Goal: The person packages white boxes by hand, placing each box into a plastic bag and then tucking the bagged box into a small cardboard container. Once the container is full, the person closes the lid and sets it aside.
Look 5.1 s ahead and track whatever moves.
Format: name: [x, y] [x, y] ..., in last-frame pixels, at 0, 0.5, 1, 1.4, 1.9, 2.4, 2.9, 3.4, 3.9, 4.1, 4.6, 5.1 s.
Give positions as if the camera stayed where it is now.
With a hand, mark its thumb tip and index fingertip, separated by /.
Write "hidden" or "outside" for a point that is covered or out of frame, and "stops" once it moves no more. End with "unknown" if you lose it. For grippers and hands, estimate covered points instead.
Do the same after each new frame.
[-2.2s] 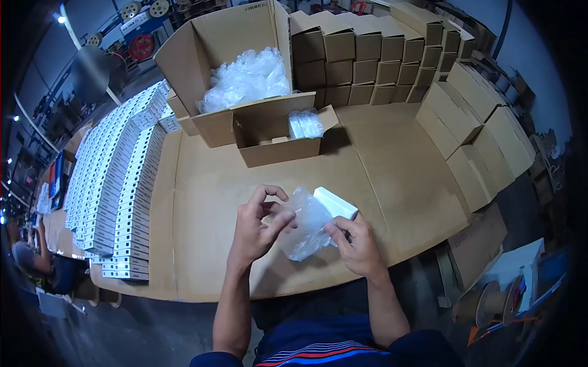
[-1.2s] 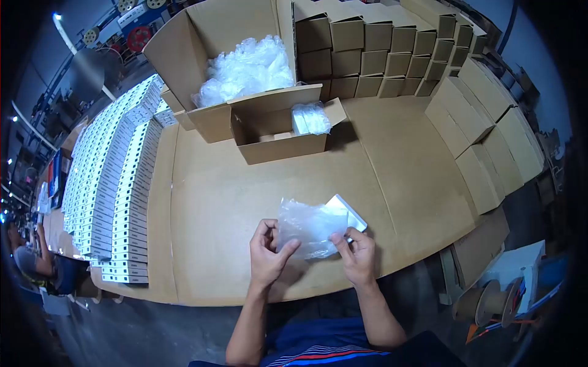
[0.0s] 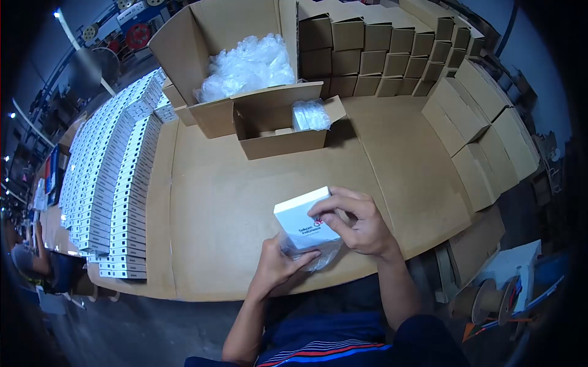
small white box: [308, 219] [301, 215] [305, 222] [302, 232] [306, 236] [305, 233] [308, 229] [306, 231] [293, 219] [297, 168] [291, 106] [293, 115]
clear plastic bag: [311, 250] [304, 244] [303, 238] [302, 230] [303, 233] [302, 229] [303, 227] [303, 232] [287, 220] [293, 166] [289, 101] [292, 111]
left hand: [316, 254]/[308, 232] [282, 233]/[293, 229] [275, 231]/[287, 218] [268, 227]/[280, 206] [284, 226]/[296, 227] [277, 218]/[290, 223] [262, 220]/[262, 214] [298, 240]/[284, 226] [289, 224]/[278, 204] [276, 184]/[263, 157] [279, 157]/[271, 128] [248, 132]/[233, 125]
right hand: [324, 219]/[314, 214] [329, 211]/[324, 192] [332, 221]/[329, 215] [325, 228]/[325, 210] [318, 232]/[314, 227] [314, 242]/[312, 228] [319, 237]/[321, 221] [318, 235]/[321, 217] [315, 227]/[313, 219] [319, 185]/[320, 176] [297, 117]/[299, 109] [292, 122]/[297, 116]

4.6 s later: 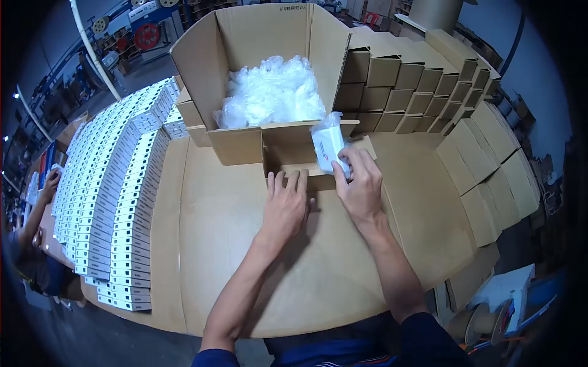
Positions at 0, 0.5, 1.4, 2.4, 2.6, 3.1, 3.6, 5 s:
clear plastic bag: [329, 144] [325, 151] [320, 157] stops
small white box: hidden hidden hidden [132, 128] [138, 135] [241, 90] [281, 61] [303, 40]
clear plastic bag: hidden hidden hidden hidden hidden hidden [251, 82] [265, 70]
left hand: [309, 199]/[303, 169] [280, 171]/[263, 162] [275, 171]/[264, 164] [137, 135]/[135, 129] [140, 151]/[134, 144] [216, 120]/[212, 115] [239, 79]/[237, 73] [234, 64]/[221, 66]
right hand: [337, 163]/[342, 155] [325, 164]/[330, 158] [326, 183]/[323, 171] [162, 144]/[164, 130] [149, 135]/[153, 124] [246, 96]/[232, 96] [268, 79]/[266, 66] [297, 42]/[295, 53]

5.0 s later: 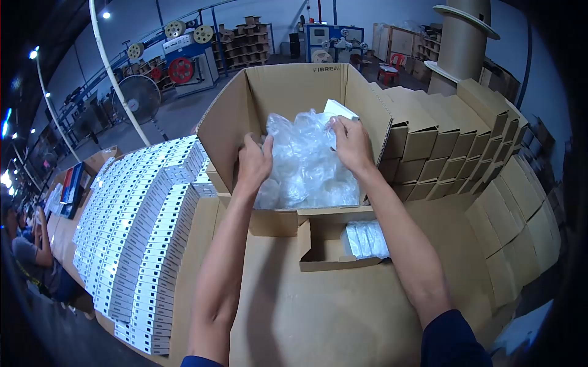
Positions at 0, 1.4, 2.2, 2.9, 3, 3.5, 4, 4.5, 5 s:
small white box: [340, 116] [387, 341] [379, 348] [365, 351] [368, 350] [377, 344] outside [367, 351] [352, 355]
clear plastic bag: [300, 147] [349, 354] outside outside outside [340, 353] outside outside outside
left hand: [266, 137]/[253, 136] [353, 357]/[349, 353] [346, 366]/[339, 362] [336, 355]/[330, 357] [331, 348]/[327, 352] outside/[349, 355] outside/[349, 362] outside/[344, 357] [335, 365]/[341, 352]
right hand: [333, 119]/[330, 129] [369, 360]/[370, 357] outside/[370, 366] outside/[360, 366] [365, 364]/[363, 364] [370, 359]/[367, 354] outside [362, 365]/[368, 358] [366, 360]/[360, 351]

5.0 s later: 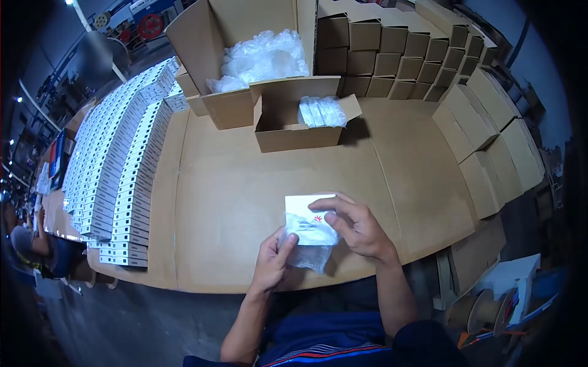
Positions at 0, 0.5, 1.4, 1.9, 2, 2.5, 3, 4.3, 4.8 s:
small white box: [311, 219] [293, 212] [305, 232] [305, 241] [308, 239] [314, 230] [311, 227] [311, 225] [295, 201]
clear plastic bag: [309, 244] [294, 234] [303, 230] [305, 236] [307, 235] [312, 228] [313, 224] [304, 226] [291, 200]
left hand: [295, 236]/[303, 225] [274, 226]/[284, 214] [274, 229]/[284, 212] [282, 231]/[296, 217] [297, 236]/[302, 223] [295, 227]/[304, 222] [282, 215]/[292, 225] [292, 233]/[286, 217] [281, 200]/[275, 178]
right hand: [324, 220]/[315, 206] [323, 224]/[326, 221] [330, 238]/[329, 234] [330, 226]/[330, 225] [333, 223]/[334, 222] [335, 219]/[345, 207] [328, 222]/[323, 219] [320, 231]/[320, 213] [317, 208]/[321, 198]

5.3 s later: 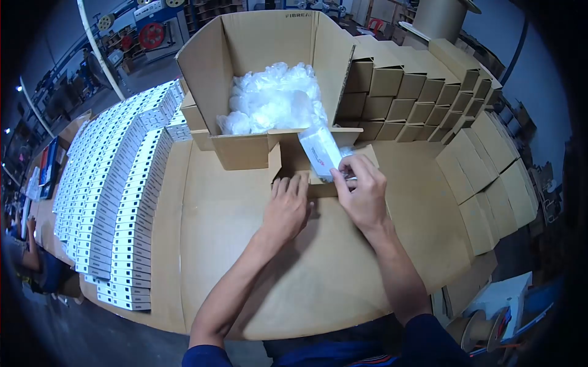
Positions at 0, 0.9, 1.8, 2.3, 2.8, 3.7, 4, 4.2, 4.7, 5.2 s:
small white box: [322, 152] [311, 171] hidden hidden hidden [314, 166] stops
clear plastic bag: [321, 150] [309, 169] hidden hidden hidden [313, 164] stops
small white box: hidden hidden [145, 119] [142, 132] [240, 103] [297, 54] [306, 55] [276, 48] [346, 156] [359, 262]
clear plastic bag: hidden hidden hidden hidden hidden [270, 77] [261, 78] [264, 77] [298, 158] [333, 293]
left hand: [309, 201]/[306, 174] [297, 222]/[309, 190] [144, 124]/[144, 107] [138, 146]/[132, 138] [214, 124]/[211, 121] [258, 59]/[257, 61] [250, 54]/[244, 53] [261, 54]/[255, 54] [273, 161]/[286, 165] [305, 275]/[310, 277]
right hand: [335, 171]/[342, 166] [318, 177]/[322, 180] [171, 147]/[171, 135] [152, 137]/[156, 125] [244, 118]/[233, 118] [284, 67]/[288, 67] [290, 64]/[294, 62] [270, 62]/[275, 59] [327, 173]/[318, 181] [348, 285]/[348, 276]

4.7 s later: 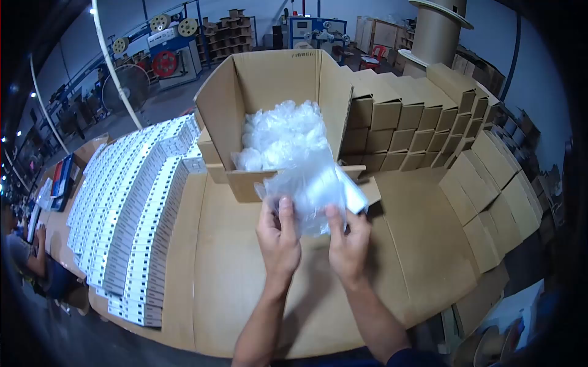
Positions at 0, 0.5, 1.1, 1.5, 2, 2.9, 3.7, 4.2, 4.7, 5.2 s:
small white box: [345, 191] [361, 285] [358, 294] [364, 302] [372, 292] [352, 301] [324, 297] [330, 308] stops
clear plastic bag: [303, 195] [337, 314] [342, 320] [333, 308] [333, 310] [332, 317] [325, 310] [330, 305] stops
left hand: [282, 197]/[293, 200] [311, 297]/[316, 299] [342, 308]/[336, 308] [308, 296]/[287, 278] [339, 322]/[323, 303] [337, 325]/[322, 307] [300, 307]/[308, 297] [301, 308]/[308, 298] [321, 311]/[320, 296] [310, 303]/[319, 302]
right hand: [329, 207]/[322, 213] [350, 306]/[351, 298] [346, 313]/[350, 307] [350, 319]/[355, 314] [368, 311]/[364, 304] [360, 297]/[369, 284] [354, 296]/[351, 288] [358, 299]/[354, 292] [347, 308]/[354, 290] [370, 297]/[366, 295]

